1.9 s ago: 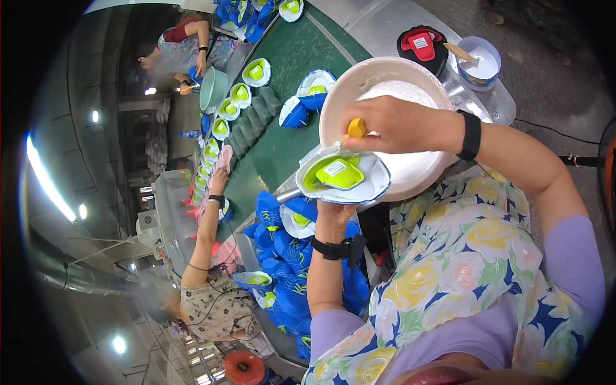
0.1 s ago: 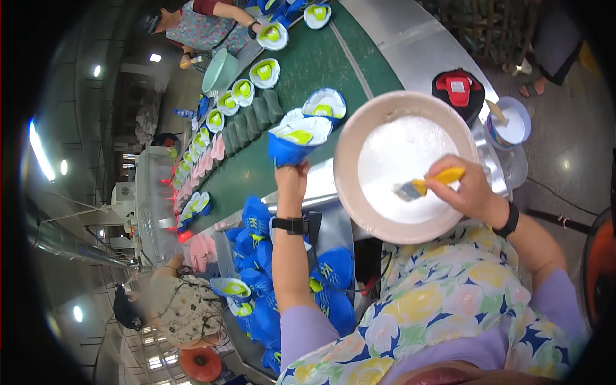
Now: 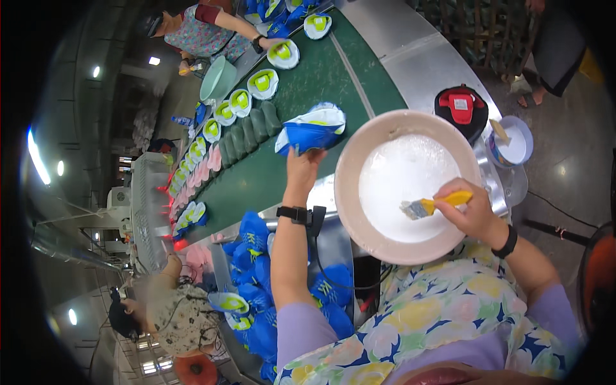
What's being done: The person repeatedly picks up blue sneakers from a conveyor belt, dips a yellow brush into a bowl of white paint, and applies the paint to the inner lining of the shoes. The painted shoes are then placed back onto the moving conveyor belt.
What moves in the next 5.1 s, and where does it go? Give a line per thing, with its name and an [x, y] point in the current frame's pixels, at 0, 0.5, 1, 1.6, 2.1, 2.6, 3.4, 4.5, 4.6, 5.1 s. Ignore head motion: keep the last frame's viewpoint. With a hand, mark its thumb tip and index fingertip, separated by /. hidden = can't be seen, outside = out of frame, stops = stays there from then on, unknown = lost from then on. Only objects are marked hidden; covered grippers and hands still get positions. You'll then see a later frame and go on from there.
yellow-handled brush: [435, 203] [441, 208] [440, 207] [448, 201] [442, 185] [384, 202] [362, 224] [415, 173] [406, 167] [417, 164]
blue sneaker upper: [316, 129] [347, 113] stops
blue sneaker upper: [253, 232] [253, 232] [253, 232] [253, 232] [258, 227] [265, 229] [343, 221] [336, 235] [346, 231] [347, 201]
left hand: [309, 145]/[308, 138] [327, 144]/[320, 138] [338, 139]/[338, 143] [284, 170]/[281, 165] [259, 246]/[252, 234] [246, 233]/[248, 222] [315, 217]/[318, 204] [310, 234]/[311, 215] [316, 227]/[320, 209] [317, 217]/[310, 196]
right hand: [439, 207]/[443, 197] [444, 212]/[449, 201] [444, 212]/[448, 200] [458, 200]/[458, 193] [450, 187]/[449, 178] [383, 211]/[388, 198] [383, 216]/[356, 214] [410, 192]/[411, 173] [404, 185]/[405, 162] [411, 163]/[423, 152]

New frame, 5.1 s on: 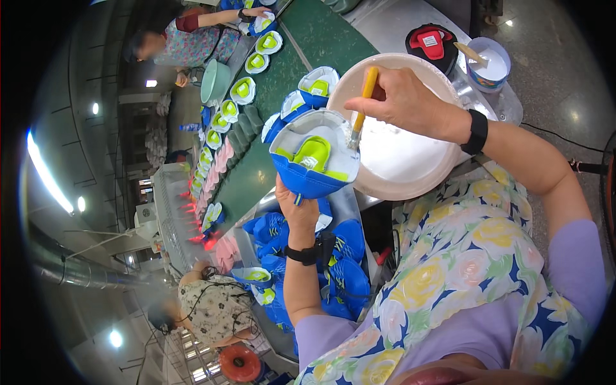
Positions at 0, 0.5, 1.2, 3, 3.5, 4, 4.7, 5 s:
yellow-handled brush: [363, 108] [370, 109] [375, 146] [423, 121] [428, 123] [425, 121] [423, 112] [390, 141]
blue sneaker upper: [314, 154] [306, 155] [354, 192] [313, 93] [331, 85] stops
blue sneaker upper: [321, 214] [321, 214] [321, 214] [321, 214] [321, 214] [321, 214] [339, 204] [336, 203]
left hand: [296, 175]/[288, 159] [283, 172]/[286, 158] [319, 175]/[340, 162] [311, 115]/[306, 107] [311, 125]/[311, 120] [325, 214]/[309, 195] [333, 215]/[331, 203] [339, 202]/[333, 193]
right hand: [352, 107]/[370, 97] [364, 117]/[369, 103] [374, 154]/[374, 143] [424, 125]/[427, 116] [431, 127]/[432, 115] [427, 122]/[429, 113] [426, 113]/[426, 104] [391, 147]/[389, 137]

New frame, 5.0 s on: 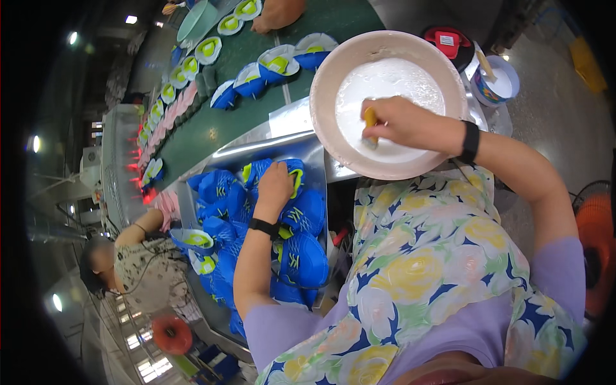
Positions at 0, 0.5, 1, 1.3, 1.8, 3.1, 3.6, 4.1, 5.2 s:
yellow-handled brush: [371, 126] [393, 68] [395, 66] [386, 85] [398, 96] [396, 112] [410, 72] [428, 105] [431, 102]
blue sneaker upper: [286, 177] [318, 136] [364, 77] [357, 67] [358, 131] [360, 113] [314, 66] [322, 34] [318, 42]
blue sneaker upper: [305, 210] [305, 210] [305, 210] [305, 210] [305, 210] [305, 210] [305, 210] [305, 210] [286, 172]
left hand: [290, 178]/[285, 166] [272, 138]/[273, 124] [283, 114]/[289, 95] [279, 116]/[266, 94] [300, 122]/[324, 116] [289, 115]/[295, 97] [274, 93]/[275, 82] [316, 59]/[311, 50] [272, 191]/[277, 171]
right hand: [369, 133]/[370, 122] [395, 78]/[390, 62] [391, 61]/[400, 60] [383, 74]/[388, 82] [395, 116]/[393, 93] [406, 127]/[404, 116] [411, 68]/[418, 66] [435, 105]/[437, 100] [436, 98]/[439, 95]

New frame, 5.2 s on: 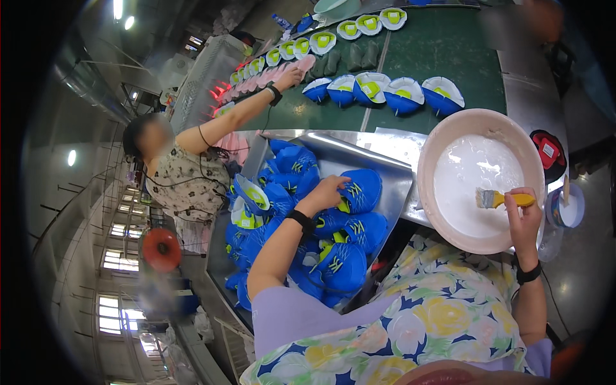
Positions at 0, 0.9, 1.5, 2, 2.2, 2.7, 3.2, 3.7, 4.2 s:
yellow-handled brush: [504, 199] [463, 205] [522, 145] [500, 167] [519, 166] [477, 190] [492, 168] [491, 193] [514, 162]
blue sneaker upper: [359, 190] [363, 156] [459, 163] [459, 146] [439, 158] [447, 190] [444, 202] [442, 182] [421, 119]
left hand: [336, 197]/[349, 182] [351, 166]/[348, 139] [411, 145]/[418, 131] [407, 143]/[403, 118] [397, 134]/[405, 125] [428, 172]/[441, 184] [415, 162]/[429, 158] [407, 155]/[415, 138] [394, 126]/[396, 115]
right hand: [510, 198]/[513, 196] [461, 214]/[463, 205] [513, 147]/[523, 139] [505, 159]/[501, 162] [518, 167]/[522, 158] [471, 204]/[479, 193] [488, 167]/[494, 162] [488, 204]/[493, 192] [517, 163]/[521, 161]

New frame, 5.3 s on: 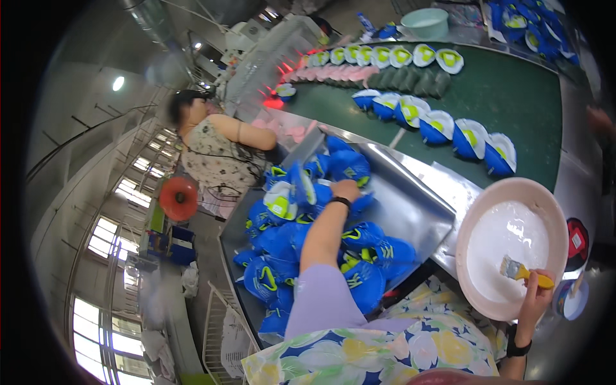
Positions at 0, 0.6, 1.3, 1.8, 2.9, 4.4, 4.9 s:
yellow-handled brush: [526, 273] [526, 274] [524, 275] [496, 261] [548, 258] [558, 255] [544, 278]
blue sneaker upper: [358, 202] [372, 201] [398, 178] [437, 231] [520, 226] [511, 267] [514, 226]
blue sneaker upper: [349, 167] [365, 172] [425, 147] stops
left hand: [360, 193]/[350, 185] [371, 179]/[365, 169] [389, 182]/[396, 171] [420, 216]/[434, 205] [475, 200]/[479, 176] [490, 215]/[500, 207] [488, 185]/[494, 177]
right hand: [536, 276]/[537, 275] [535, 275]/[535, 275] [530, 275]/[532, 273] [490, 268]/[497, 261] [555, 252]/[550, 253] [566, 251]/[562, 247] [537, 288]/[544, 281]

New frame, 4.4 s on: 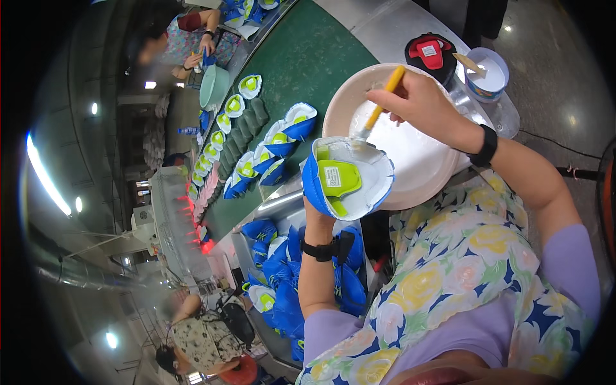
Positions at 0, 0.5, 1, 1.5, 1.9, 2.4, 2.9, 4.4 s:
yellow-handled brush: [378, 108] [392, 136] [419, 130] [421, 124] [418, 113] [417, 116] [415, 141] [406, 94]
blue sneaker upper: [347, 178] [327, 152] [309, 100] stops
blue sneaker upper: [272, 173] [272, 173] [272, 173] [263, 178] [343, 206] [335, 201] [308, 196] [364, 154]
left hand: [317, 167]/[324, 149] [303, 151]/[306, 138] [319, 116]/[308, 108] [264, 187]/[258, 179] [319, 196]/[319, 185] [349, 208]/[345, 191] [306, 205]/[296, 190] [329, 144]/[352, 135]
right hand: [372, 99]/[378, 97] [401, 147]/[395, 137] [429, 133]/[427, 122] [429, 124]/[427, 116] [429, 86]/[425, 96] [420, 94]/[420, 101] [419, 149]/[417, 138] [411, 108]/[408, 92]

